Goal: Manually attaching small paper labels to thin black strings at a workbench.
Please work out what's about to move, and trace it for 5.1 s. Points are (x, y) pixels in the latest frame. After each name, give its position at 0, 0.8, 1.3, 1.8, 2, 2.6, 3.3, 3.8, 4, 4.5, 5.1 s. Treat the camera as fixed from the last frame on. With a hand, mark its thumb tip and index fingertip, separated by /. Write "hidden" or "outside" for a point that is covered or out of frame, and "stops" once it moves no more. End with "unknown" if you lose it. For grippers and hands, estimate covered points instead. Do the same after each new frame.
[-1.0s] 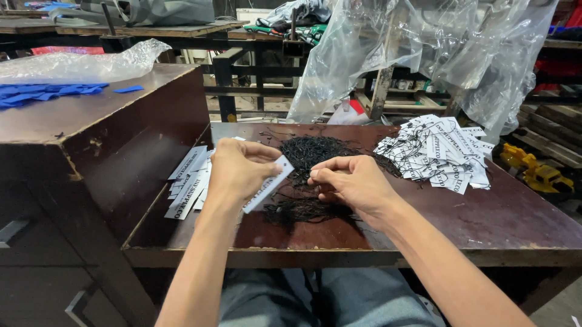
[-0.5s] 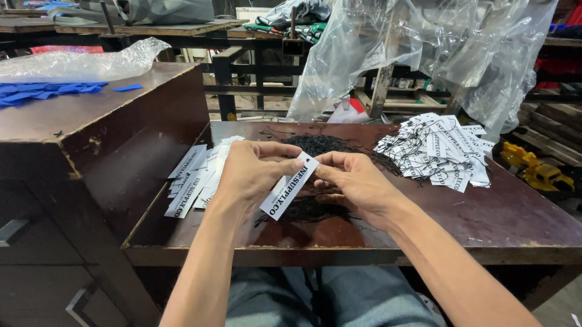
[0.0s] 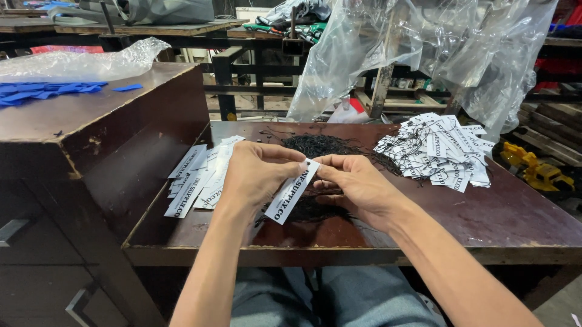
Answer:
white printed paper label: (292, 192) (301, 194) (295, 177) (304, 164) (310, 161) (332, 159) (352, 155) (372, 155) (382, 154) (460, 140) (467, 149)
left hand: (298, 175)/(305, 162) (304, 169)/(304, 165) (288, 153)/(293, 145) (280, 154)/(281, 147) (277, 151)/(279, 145) (261, 148)/(263, 141) (249, 151)/(246, 143) (249, 161)/(249, 152) (263, 167)/(263, 159) (268, 169)/(265, 169) (250, 168)/(254, 169)
right hand: (311, 167)/(303, 168) (306, 167)/(303, 164) (303, 172)/(304, 177) (311, 175)/(312, 168) (321, 169)/(319, 160) (343, 168)/(341, 159) (362, 163)/(361, 156) (383, 162)/(382, 155) (395, 162)/(393, 155) (459, 150)/(471, 150) (464, 161)/(469, 164)

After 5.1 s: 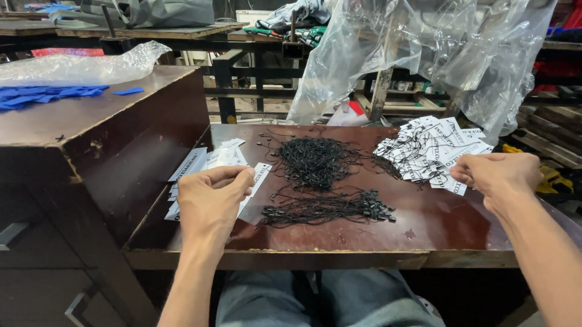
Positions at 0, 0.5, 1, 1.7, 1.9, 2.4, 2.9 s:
thin black string: hidden hidden hidden (319, 151) (319, 146) (315, 161) (308, 168)
left hand: (250, 172)/(255, 173) (272, 184)/(275, 182) (292, 171)/(299, 172) (298, 174)/(306, 174) (301, 174)/(308, 171) (319, 168)/(325, 151) (305, 169)/(311, 166)
right hand: (463, 164)/(467, 168) (364, 164)/(364, 162) (311, 163)/(315, 163) (318, 154)/(317, 151) (321, 148)/(319, 142) (316, 154)/(319, 155) (326, 135)/(326, 129)

